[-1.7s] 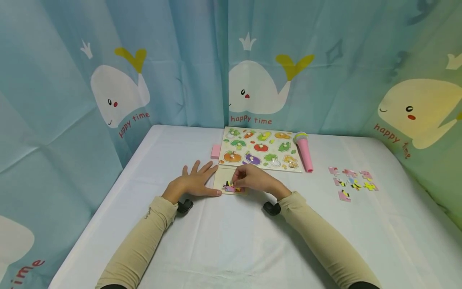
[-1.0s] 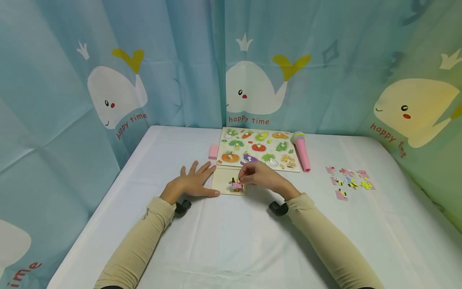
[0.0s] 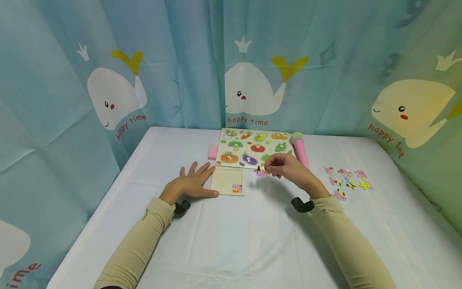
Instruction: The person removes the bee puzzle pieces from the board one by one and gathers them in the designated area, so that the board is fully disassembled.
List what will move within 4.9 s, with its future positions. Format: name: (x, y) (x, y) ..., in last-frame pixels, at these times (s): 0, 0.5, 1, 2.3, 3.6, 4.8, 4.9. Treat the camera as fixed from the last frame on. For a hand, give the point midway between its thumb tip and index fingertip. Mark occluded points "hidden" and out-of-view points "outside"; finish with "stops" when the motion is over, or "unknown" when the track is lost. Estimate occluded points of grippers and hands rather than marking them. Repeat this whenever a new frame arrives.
pink bee puzzle piece with black stripes: (261, 172) (272, 172) (282, 171) (315, 176) (347, 183) (354, 196) (354, 197)
right hand: (275, 168) (285, 169) (295, 170) (329, 174) (361, 181) (370, 192) (371, 191)

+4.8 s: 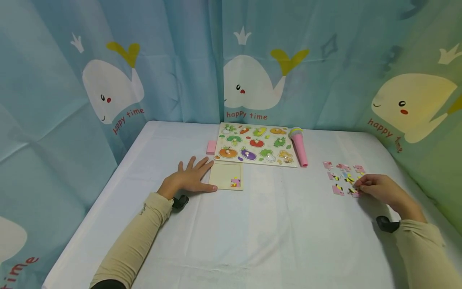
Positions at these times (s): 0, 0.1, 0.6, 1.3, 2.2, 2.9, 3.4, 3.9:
right hand: (369, 187) (369, 186) (344, 170) (314, 164) (291, 165) (274, 169) (260, 174) (247, 179)

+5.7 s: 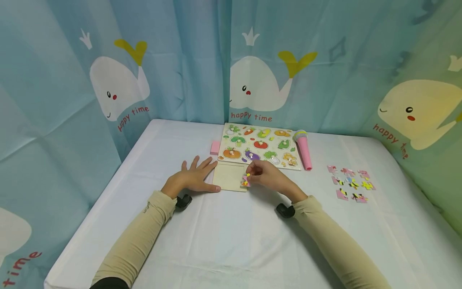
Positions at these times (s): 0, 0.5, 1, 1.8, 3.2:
pink bee puzzle piece with orange patch: (245, 181) (260, 177) (274, 175) (292, 176) (341, 182)
right hand: (256, 177) (269, 173) (283, 171) (301, 171) (350, 178)

